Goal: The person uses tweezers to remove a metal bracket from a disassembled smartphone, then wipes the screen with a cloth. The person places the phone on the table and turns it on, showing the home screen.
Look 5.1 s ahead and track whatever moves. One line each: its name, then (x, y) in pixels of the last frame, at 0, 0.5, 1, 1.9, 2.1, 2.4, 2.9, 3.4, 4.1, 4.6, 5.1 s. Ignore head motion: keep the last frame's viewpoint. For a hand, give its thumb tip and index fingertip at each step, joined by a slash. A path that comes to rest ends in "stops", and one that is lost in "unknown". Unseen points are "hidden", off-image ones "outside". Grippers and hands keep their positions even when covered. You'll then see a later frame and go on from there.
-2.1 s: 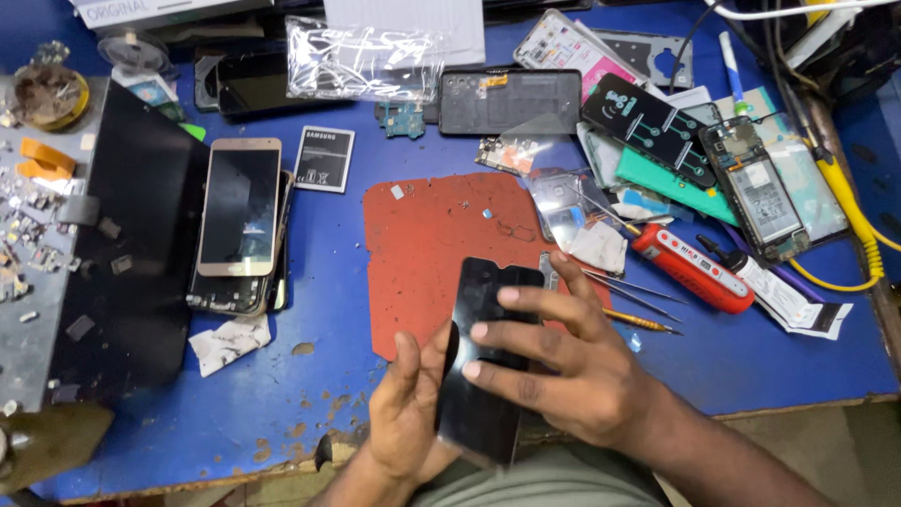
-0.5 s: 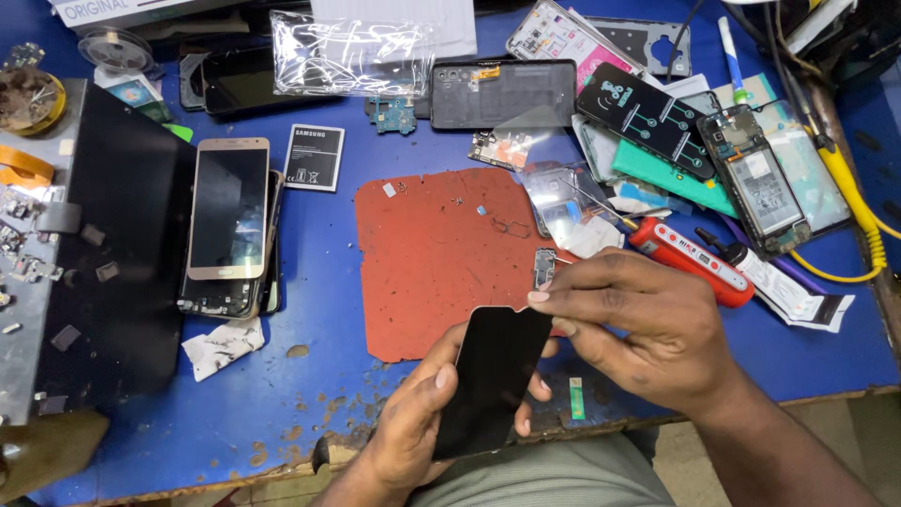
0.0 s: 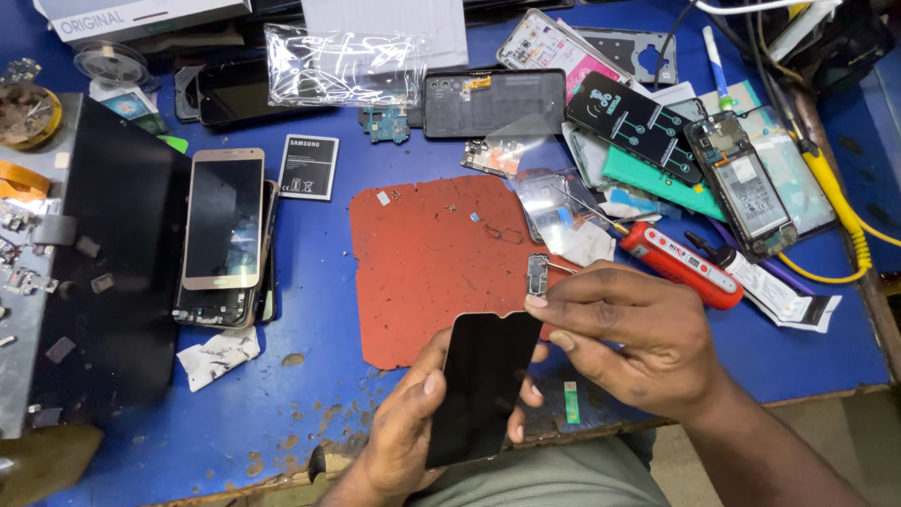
black smartphone with notched screen: (483, 389) (477, 373) (451, 353) (463, 363) (460, 368) (402, 344) (465, 383) (368, 343) (479, 377) (505, 317) (487, 353)
left hand: (435, 370)/(506, 333) (422, 365)/(491, 314) (409, 340)/(441, 303) (439, 343)/(443, 321) (438, 345)/(442, 323) (383, 327)/(384, 295) (454, 362)/(461, 343) (346, 315)/(348, 287) (472, 354)/(485, 333) (467, 366)/(462, 285) (443, 357)/(459, 257)
right hand: (554, 333)/(536, 304) (540, 343)/(527, 284) (492, 382)/(482, 300) (483, 411)/(479, 312) (480, 411)/(472, 313) (487, 432)/(471, 352) (484, 424)/(475, 308) (490, 458)/(467, 377) (507, 413)/(497, 280) (507, 347)/(489, 302) (487, 384)/(474, 331)

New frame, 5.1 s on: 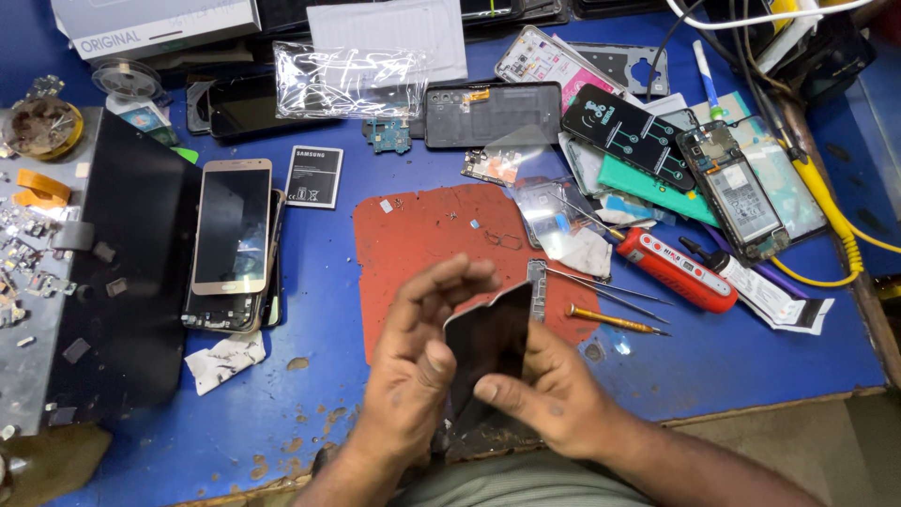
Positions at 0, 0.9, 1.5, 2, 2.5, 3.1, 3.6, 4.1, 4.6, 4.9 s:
black smartphone with notched screen: (487, 356) (539, 269) (495, 342) (484, 357) (530, 302) (486, 399) (436, 378) (388, 378) stops
left hand: (444, 355)/(459, 261) (469, 355)/(477, 340) (452, 320)/(445, 297) (465, 351)/(466, 315) (473, 351)/(464, 329) (467, 363)/(467, 288) (346, 343)/(443, 284) (342, 349)/(395, 280) (337, 347)/(400, 282) (344, 343)/(397, 282)
right hand: (487, 387)/(475, 335) (529, 285)/(523, 233) (489, 372)/(481, 321) (503, 391)/(489, 356) (559, 287)/(551, 261) (486, 411)/(485, 391) (455, 358)/(478, 249) (602, 276)/(594, 261) (617, 279)/(597, 260) (604, 272)/(606, 261)

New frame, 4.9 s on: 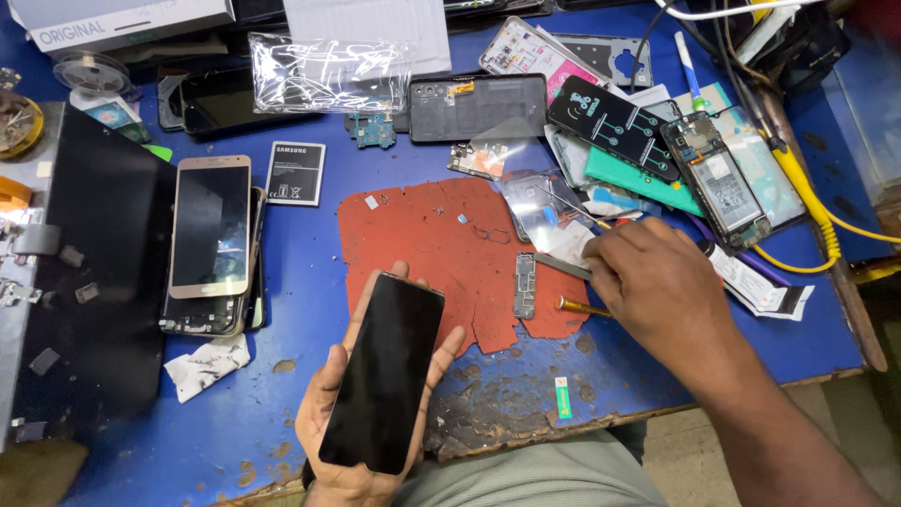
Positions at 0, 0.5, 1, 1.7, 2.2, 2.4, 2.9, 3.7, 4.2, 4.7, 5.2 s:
black smartphone with notched screen: (381, 373) (384, 370) (382, 369) (407, 349) (438, 347) (457, 333) (450, 354) (425, 322) (415, 328) (442, 352) (440, 366)
small white wiping cloth: (570, 244) (569, 240) (593, 248) (570, 249) (424, 301) (383, 400) (428, 273) (380, 403) (405, 320) (421, 294) (440, 272)
left hand: (331, 343)/(384, 280) (319, 347)/(384, 277) (324, 349)/(384, 274) (344, 334)/(401, 268) (353, 330)/(440, 259) (365, 314)/(461, 256) (364, 316)/(468, 258) (320, 299)/(431, 242) (310, 312)/(423, 240) (341, 332)/(459, 264) (368, 376)/(463, 280)
right hand: (592, 264)/(595, 253) (600, 278)/(580, 254) (618, 259)/(615, 243) (592, 256)/(595, 250) (463, 403)/(444, 307) (430, 490)/(392, 384) (468, 379)/(457, 281) (444, 487)/(414, 399) (460, 413)/(444, 321) (452, 404)/(436, 306) (479, 369)/(465, 269)

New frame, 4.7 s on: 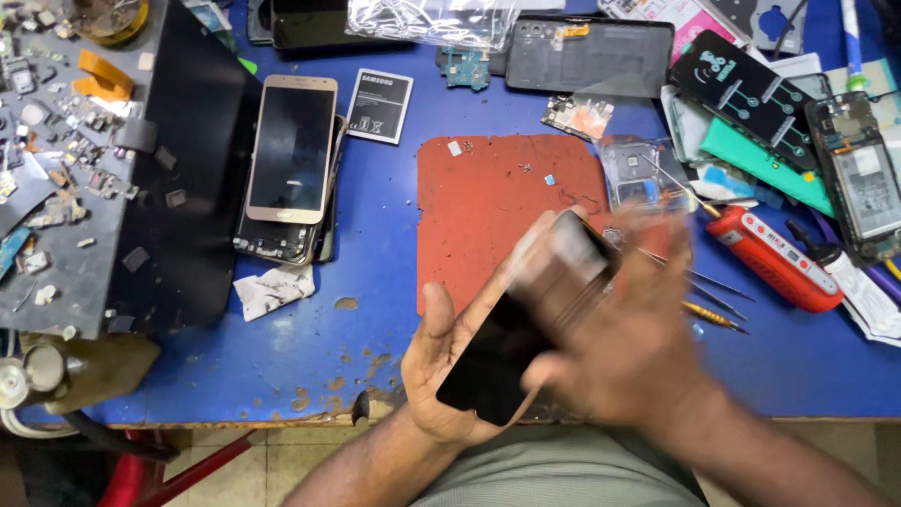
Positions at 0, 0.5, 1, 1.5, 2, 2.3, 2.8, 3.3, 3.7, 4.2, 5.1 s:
black smartphone with notched screen: (522, 320) (518, 334) (501, 309) (501, 307) (510, 318) (520, 298) (522, 315) (527, 300) (493, 288) (528, 298) (502, 311)
small white wiping cloth: (558, 253) (567, 234) (555, 276) (511, 318) (535, 258) (469, 359) (490, 328) (467, 352) (485, 357) (472, 356) (568, 243)
left hand: (424, 281)/(548, 229) (448, 332)/(549, 247) (436, 359)/(511, 206) (418, 342)/(500, 206) (407, 304)/(521, 231) (399, 281)/(522, 221) (415, 294)/(531, 233) (414, 266)/(532, 223) (380, 257)/(502, 196) (410, 275)/(533, 213) (449, 348)/(515, 206)
right hand: (524, 374)/(518, 270) (558, 344)/(555, 235) (546, 388)/(540, 285) (511, 426)/(499, 328) (525, 376)/(512, 267) (476, 468)/(448, 357) (480, 424)/(459, 318) (471, 462)/(440, 363) (495, 445)/(472, 359) (478, 450)/(450, 349) (557, 342)/(553, 246)

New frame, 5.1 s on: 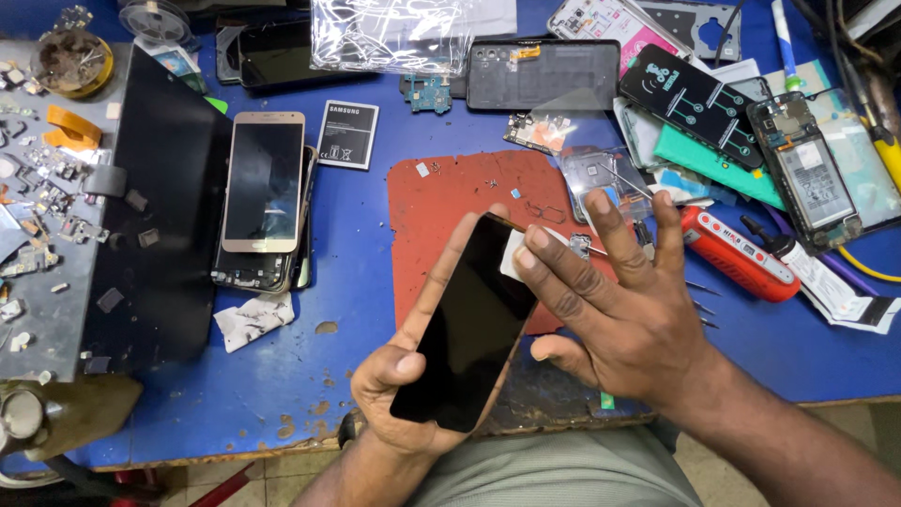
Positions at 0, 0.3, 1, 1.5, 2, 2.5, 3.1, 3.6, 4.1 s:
black smartphone with notched screen: (467, 324) (460, 302) (440, 303) (459, 308) (477, 324) (476, 322) (481, 323) (496, 333) (500, 342)
small white wiping cloth: (529, 253) (471, 377) (577, 269) (616, 313) (545, 305) (503, 379) (490, 361) (490, 325) (518, 267)
left hand: (413, 364)/(477, 221) (397, 339)/(449, 200) (381, 327)/(422, 205) (400, 338)/(449, 211) (423, 362)/(471, 226) (419, 362)/(470, 224) (421, 362)/(476, 227) (421, 352)/(503, 237) (434, 364)/(517, 248)
right hand: (527, 350)/(516, 257) (482, 423)/(462, 393) (584, 278)/(586, 257) (586, 333)/(608, 313) (552, 322)/(549, 296) (523, 390)/(509, 365) (520, 397)/(499, 373) (514, 374)/(488, 346) (547, 322)/(532, 281)

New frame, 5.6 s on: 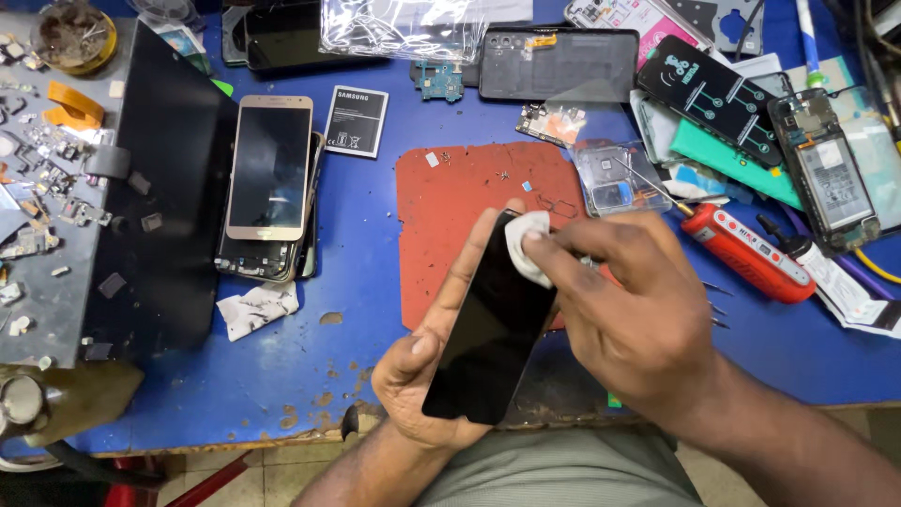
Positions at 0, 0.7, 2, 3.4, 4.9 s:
black smartphone with notched screen: (493, 318) (501, 314) (477, 315) (452, 288) (487, 322)
small white wiping cloth: (529, 246) (482, 300) (575, 232) (494, 424) (661, 267)
left hand: (424, 342)/(499, 217) (410, 292)/(508, 219) (418, 357)/(476, 212) (391, 318)/(424, 180) (427, 321)/(489, 216)
right hand: (565, 280)/(545, 247) (508, 359)/(485, 309) (606, 254)/(592, 233) (544, 437)/(510, 415) (713, 261)/(689, 245)

